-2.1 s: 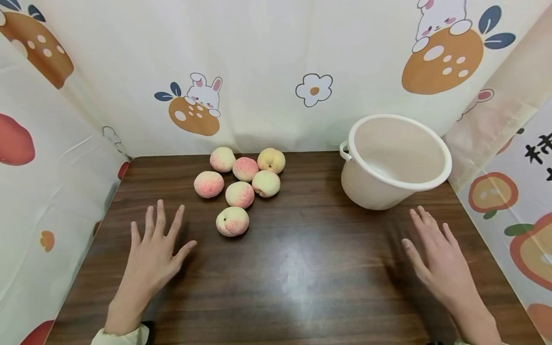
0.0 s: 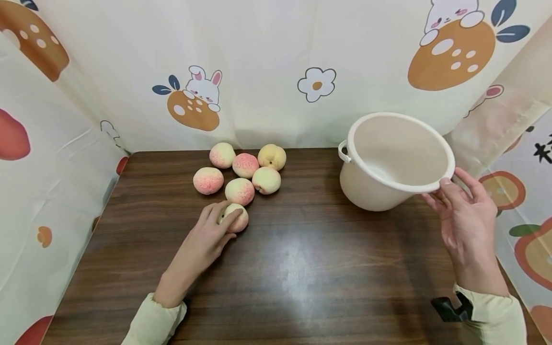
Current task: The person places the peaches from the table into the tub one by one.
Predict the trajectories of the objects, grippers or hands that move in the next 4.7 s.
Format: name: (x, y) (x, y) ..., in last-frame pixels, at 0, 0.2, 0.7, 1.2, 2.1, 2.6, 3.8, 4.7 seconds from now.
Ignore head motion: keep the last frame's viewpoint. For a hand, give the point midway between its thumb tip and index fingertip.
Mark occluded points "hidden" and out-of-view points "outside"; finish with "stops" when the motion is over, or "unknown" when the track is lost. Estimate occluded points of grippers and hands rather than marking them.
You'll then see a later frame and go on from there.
white plastic bucket: (393, 162) (391, 164) (383, 173) (369, 184) (345, 206) (336, 211) stops
pink and cream peach: (233, 218) (233, 218) (231, 218) (231, 214) (249, 192) (270, 180) (332, 199) (322, 224)
left hand: (237, 225) (236, 225) (234, 225) (233, 221) (248, 198) (266, 185) (328, 205) (321, 223)
right hand: (452, 171) (451, 173) (441, 177) (428, 184) (404, 197) (393, 199) stops

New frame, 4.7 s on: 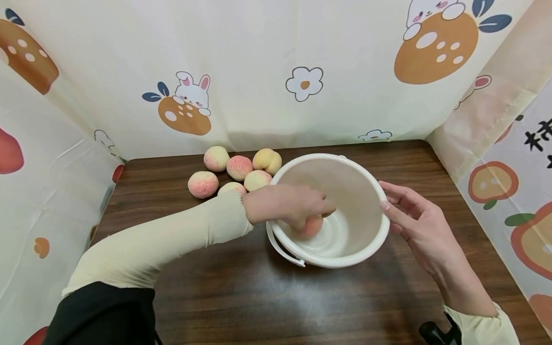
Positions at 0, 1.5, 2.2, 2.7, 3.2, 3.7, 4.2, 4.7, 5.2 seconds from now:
white plastic bucket: (328, 211) (327, 211) (327, 210) (327, 211) (331, 207) (337, 203) (340, 199) stops
left hand: (313, 222) (329, 219) (295, 184) (266, 180) (250, 181) (242, 185) (240, 187) (243, 197) (243, 197)
right hand: (382, 196) (382, 196) (382, 196) (382, 196) (387, 194) (393, 189) (396, 188) stops

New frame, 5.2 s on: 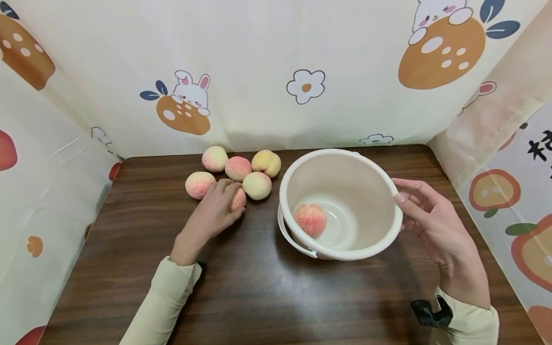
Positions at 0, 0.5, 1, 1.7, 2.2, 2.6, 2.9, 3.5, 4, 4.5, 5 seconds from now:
pink and cream peach: (232, 197) (239, 193) (250, 186) (282, 175) (316, 179) (335, 196) (346, 215) (341, 234) (340, 236) (338, 237) (335, 237)
left hand: (241, 199) (247, 194) (256, 186) (289, 174) (325, 182) (345, 204) (356, 225) (350, 240) (347, 244) (348, 244) (354, 219)

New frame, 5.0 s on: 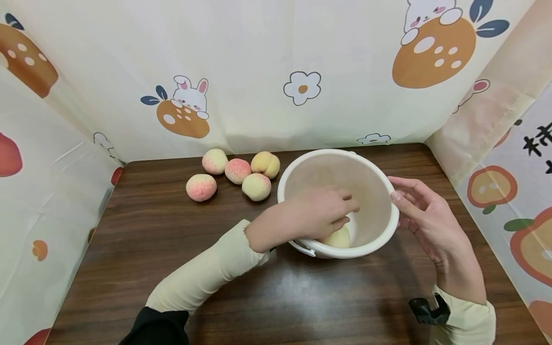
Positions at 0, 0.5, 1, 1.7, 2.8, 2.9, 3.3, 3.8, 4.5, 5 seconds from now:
pale peach with pink blush: (256, 187) (256, 187) (256, 187) (256, 187) (258, 189) (258, 189) (257, 189) (257, 182) (262, 162) (278, 152)
left hand: (352, 217) (318, 177) (277, 172) (266, 183) (269, 187) (269, 187) (267, 188) (266, 180) (272, 160) (289, 152)

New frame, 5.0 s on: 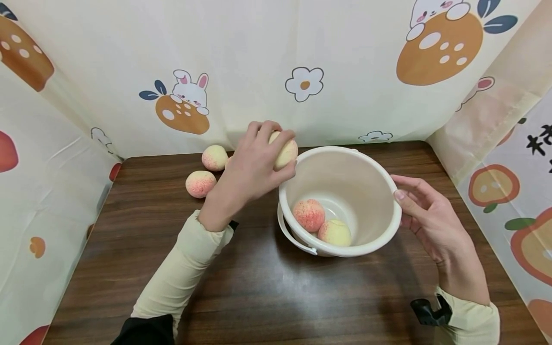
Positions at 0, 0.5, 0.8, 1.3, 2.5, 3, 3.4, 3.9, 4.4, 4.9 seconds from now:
pale peach with pink blush: (281, 150) (306, 156) (322, 166) (330, 188) (318, 225) stops
left hand: (291, 149) (319, 156) (334, 168) (341, 194) (329, 227) (329, 219) (333, 204) (323, 175) (292, 157) (265, 155)

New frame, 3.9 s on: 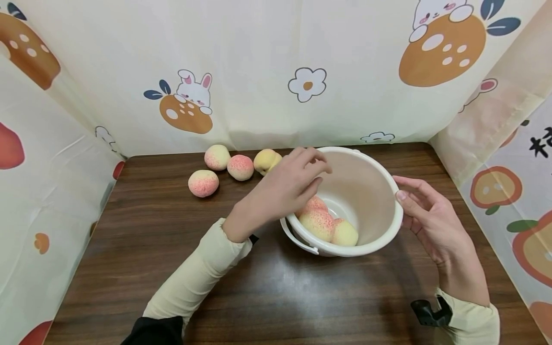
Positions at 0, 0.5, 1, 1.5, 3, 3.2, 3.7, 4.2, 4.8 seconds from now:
left hand: (325, 175) (294, 157) (268, 155) (256, 160) (251, 166) (251, 167) (250, 168) (249, 166) (250, 160)

